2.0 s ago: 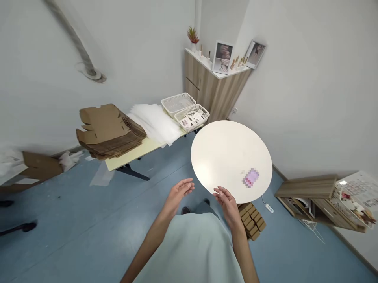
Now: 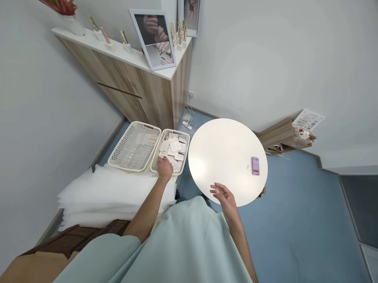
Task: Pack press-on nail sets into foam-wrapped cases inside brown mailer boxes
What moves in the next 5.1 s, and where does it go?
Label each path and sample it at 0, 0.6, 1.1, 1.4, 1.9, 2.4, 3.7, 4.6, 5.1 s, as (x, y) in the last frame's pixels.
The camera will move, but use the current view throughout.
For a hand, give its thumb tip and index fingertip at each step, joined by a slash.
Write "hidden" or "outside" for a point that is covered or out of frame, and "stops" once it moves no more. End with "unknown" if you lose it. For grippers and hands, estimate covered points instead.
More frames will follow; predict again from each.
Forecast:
white card of pink press-on nails: hidden hidden (226, 174) (236, 178) (236, 177) (237, 177) (233, 176) (234, 180) (235, 182)
left hand: (170, 165)/(166, 159) (170, 163)/(164, 154) (225, 172)/(219, 161) (238, 180)/(231, 165) (239, 177)/(229, 163) (231, 174)/(225, 163) (230, 173)/(223, 166) (232, 178)/(226, 172) (235, 183)/(225, 176)
right hand: (217, 189)/(214, 184) (229, 186)/(223, 181) (232, 180)/(229, 176) (236, 184)/(235, 181) (239, 183)/(238, 184) (245, 181)/(240, 184) (240, 180)/(238, 184) (240, 185)/(239, 183) (236, 191)/(239, 176)

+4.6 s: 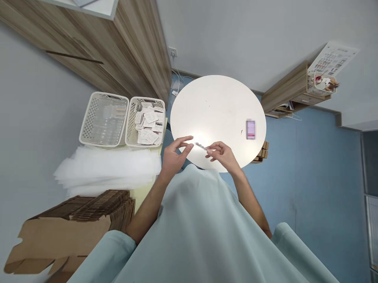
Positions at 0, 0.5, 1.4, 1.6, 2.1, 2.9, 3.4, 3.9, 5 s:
white card of pink press-on nails: (201, 146) (202, 148) (207, 146) (209, 146) (200, 148) (188, 150) stops
left hand: (194, 144)/(193, 138) (200, 148)/(194, 142) (203, 145)/(199, 141) (207, 145)/(202, 141) (197, 146)/(205, 149) (152, 153)/(154, 152) (121, 137)/(122, 134) (119, 121)/(112, 106) (182, 159)/(185, 140)
right hand: (207, 150)/(210, 149) (205, 158)/(209, 141) (211, 158)/(224, 127) (213, 156)/(226, 126) (198, 158)/(206, 129) (187, 156)/(186, 140) (176, 152)/(180, 133) (172, 151)/(179, 136) (175, 159)/(179, 140)

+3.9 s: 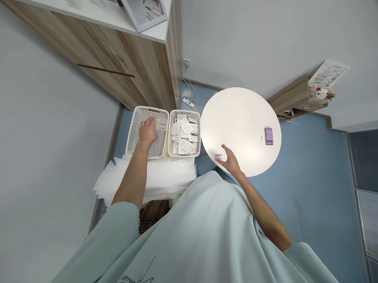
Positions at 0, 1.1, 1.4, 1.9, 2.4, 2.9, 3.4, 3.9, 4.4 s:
clear hinged plastic case: hidden (238, 155) (248, 157) (256, 157) (258, 160) (259, 157) (256, 157) (246, 154) (219, 158)
left hand: (165, 131)/(156, 118) (245, 165)/(240, 148) (255, 166)/(248, 151) (258, 157)/(251, 149) (261, 158)/(252, 154) (261, 158)/(257, 157) (255, 156)/(252, 156) (245, 152)/(240, 150) (217, 155)/(210, 154)
right hand: (217, 158)/(221, 144) (236, 165)/(235, 149) (247, 166)/(245, 151) (254, 164)/(257, 149) (256, 165)/(258, 151) (257, 163)/(258, 149) (255, 164)/(254, 152) (252, 167)/(245, 167) (232, 158)/(230, 151)

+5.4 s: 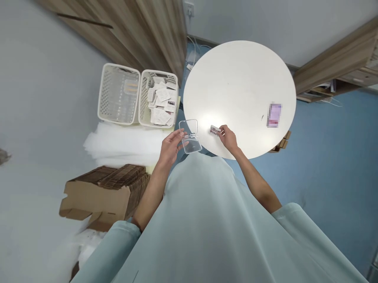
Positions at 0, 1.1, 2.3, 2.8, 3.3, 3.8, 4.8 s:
white card of pink press-on nails: (216, 130) (233, 144) (228, 151) (231, 149) (231, 147) (225, 146) (200, 134)
clear hinged plastic case: (190, 136) (229, 133) (230, 142) (230, 146) (230, 146) (225, 145) (200, 133)
left hand: (185, 132)/(184, 130) (223, 127)/(221, 123) (219, 145)/(219, 142) (220, 143)/(220, 135) (222, 142)/(222, 133) (216, 143)/(212, 131) (194, 136)/(195, 132)
right hand: (219, 133)/(219, 130) (233, 143)/(232, 139) (243, 126)/(238, 130) (244, 140)/(237, 134) (232, 157)/(230, 151) (228, 149)/(227, 154) (203, 138)/(203, 142)

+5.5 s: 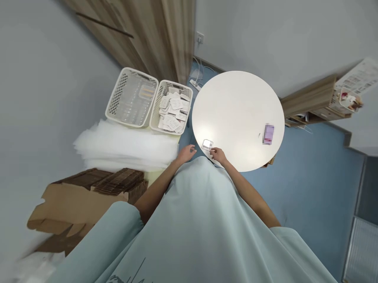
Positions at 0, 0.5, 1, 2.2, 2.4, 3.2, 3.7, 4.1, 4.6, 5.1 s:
white card of pink press-on nails: (207, 146) (203, 146) (203, 146) hidden hidden hidden hidden hidden (214, 146) (229, 148)
clear hinged plastic case: (207, 145) (206, 145) (206, 145) (206, 145) (206, 145) (206, 145) (206, 145) (208, 145) (209, 145) (224, 148)
white foam sheet: hidden (127, 145) (125, 145) (236, 135) (242, 140) (243, 141) (241, 140) (233, 141) stops
left hand: (196, 151)/(196, 147) (144, 152)/(136, 145) (142, 153)/(143, 150) (229, 142)/(223, 139) (236, 142)/(231, 140) (243, 144)/(237, 145) (234, 142)/(231, 142) (220, 135)/(219, 135) (209, 150)/(211, 141) (220, 153)/(225, 144)
right hand: (211, 151)/(210, 151) (186, 151)/(186, 151) (173, 154)/(173, 153) (243, 142)/(242, 145) (249, 145)/(246, 147) (247, 145)/(243, 138) (245, 145)/(245, 140) (244, 140)/(244, 142) (241, 139)/(243, 140) (243, 140)/(245, 137)

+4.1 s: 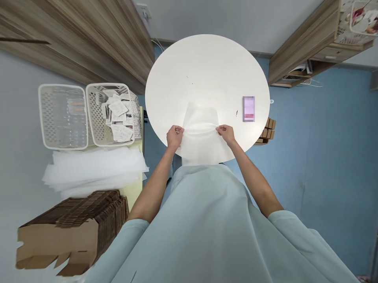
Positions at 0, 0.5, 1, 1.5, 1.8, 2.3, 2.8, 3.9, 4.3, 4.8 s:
white card of pink press-on nails: hidden (177, 145) (195, 143) (198, 144) (198, 144) (193, 146) hidden hidden hidden hidden
clear hinged plastic case: (175, 145) (177, 144) (195, 143) (197, 144) (197, 144) (193, 145) hidden hidden hidden hidden
left hand: (183, 130)/(182, 130) (180, 150)/(180, 139) (193, 149)/(197, 137) (195, 149)/(199, 139) (195, 150)/(199, 139) (191, 149)/(192, 138) (190, 144)/(190, 143) (187, 143)/(192, 139) (200, 160)/(201, 146) (196, 156)/(201, 147)
right hand: (214, 127)/(218, 129) (217, 126)/(219, 126) (218, 125)/(222, 121) (215, 149)/(217, 149) (216, 149)/(218, 151) (195, 148)/(196, 150) (190, 149)/(191, 152) (199, 146)/(202, 146) (202, 146)/(204, 147) (210, 151)/(203, 142)

